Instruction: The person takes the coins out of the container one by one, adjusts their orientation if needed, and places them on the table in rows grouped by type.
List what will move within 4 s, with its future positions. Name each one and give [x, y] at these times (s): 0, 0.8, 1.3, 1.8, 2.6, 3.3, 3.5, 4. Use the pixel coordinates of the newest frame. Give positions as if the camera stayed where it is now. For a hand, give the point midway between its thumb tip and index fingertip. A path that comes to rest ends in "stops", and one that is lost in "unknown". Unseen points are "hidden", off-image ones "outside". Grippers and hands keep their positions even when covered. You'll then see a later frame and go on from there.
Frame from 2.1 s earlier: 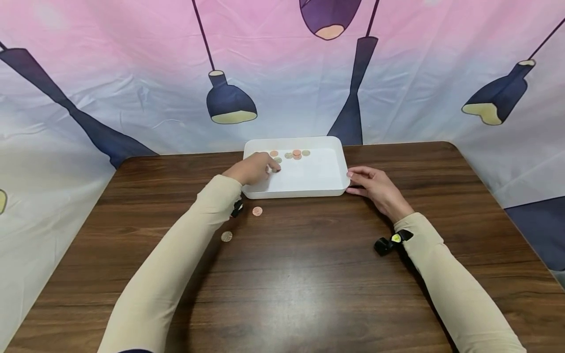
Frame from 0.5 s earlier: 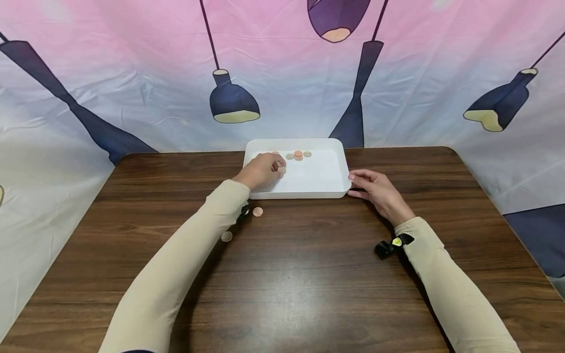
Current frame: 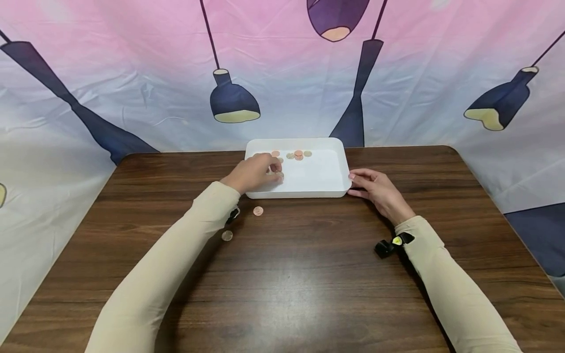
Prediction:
gold coin: [279, 175] [263, 191] [254, 224] [255, 234] stops
left hand: [274, 176] [257, 195] [247, 229] [247, 241] [247, 237] [258, 159] [263, 155] [270, 161]

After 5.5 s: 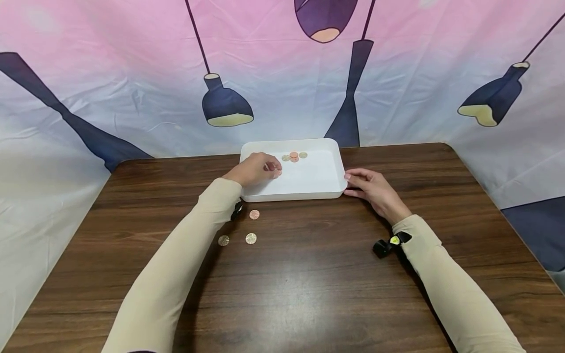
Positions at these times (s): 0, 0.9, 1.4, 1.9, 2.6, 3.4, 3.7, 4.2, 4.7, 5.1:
copper coin: [278, 173] [272, 175] [271, 182] [273, 205] [282, 211] stops
left hand: [271, 174] [267, 177] [266, 187] [268, 209] [275, 215] [251, 189] [230, 169] [232, 176] stops

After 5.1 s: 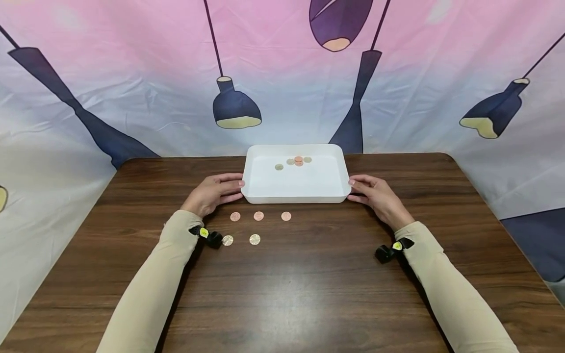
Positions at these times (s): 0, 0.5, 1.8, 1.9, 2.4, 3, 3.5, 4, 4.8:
gold coin: [308, 159] [308, 159] [308, 159] [308, 160] [308, 174] [304, 178] stops
right hand: [343, 181] [337, 173] [302, 161] [303, 162] [303, 175] [297, 178] stops

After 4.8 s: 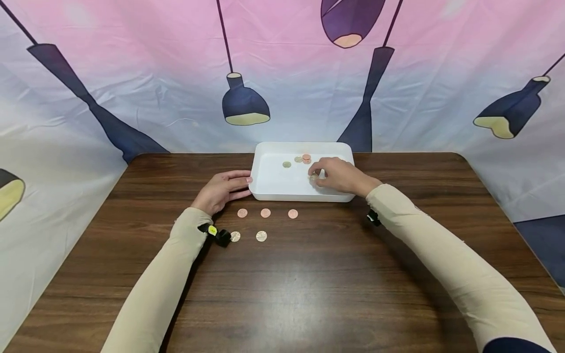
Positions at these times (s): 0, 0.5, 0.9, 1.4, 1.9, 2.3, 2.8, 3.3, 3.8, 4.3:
gold coin: [313, 178] [307, 188] [301, 212] [293, 234] [294, 232] [295, 233] stops
right hand: [306, 179] [298, 190] [292, 215] [283, 237] [285, 234] [287, 235] [285, 237] [286, 238] [293, 204] [306, 163]

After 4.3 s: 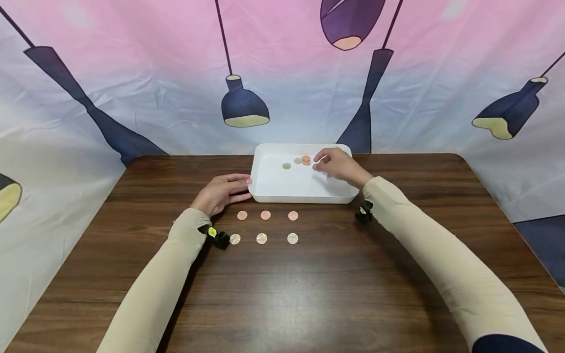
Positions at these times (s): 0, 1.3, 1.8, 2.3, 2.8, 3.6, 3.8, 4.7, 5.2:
copper coin: [306, 159] [304, 160] [305, 177] [306, 179] [309, 179] [319, 186] [322, 197] [323, 216] [321, 214]
right hand: [306, 164] [299, 162] [298, 178] [299, 181] [299, 182] [311, 189] [314, 199] [317, 219] [314, 216]

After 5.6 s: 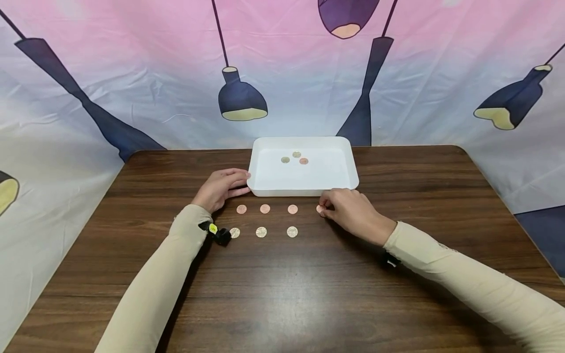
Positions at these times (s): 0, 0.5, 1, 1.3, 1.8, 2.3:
right hand: [314, 210] [318, 178] [305, 163] [300, 160] [295, 160] [295, 161]

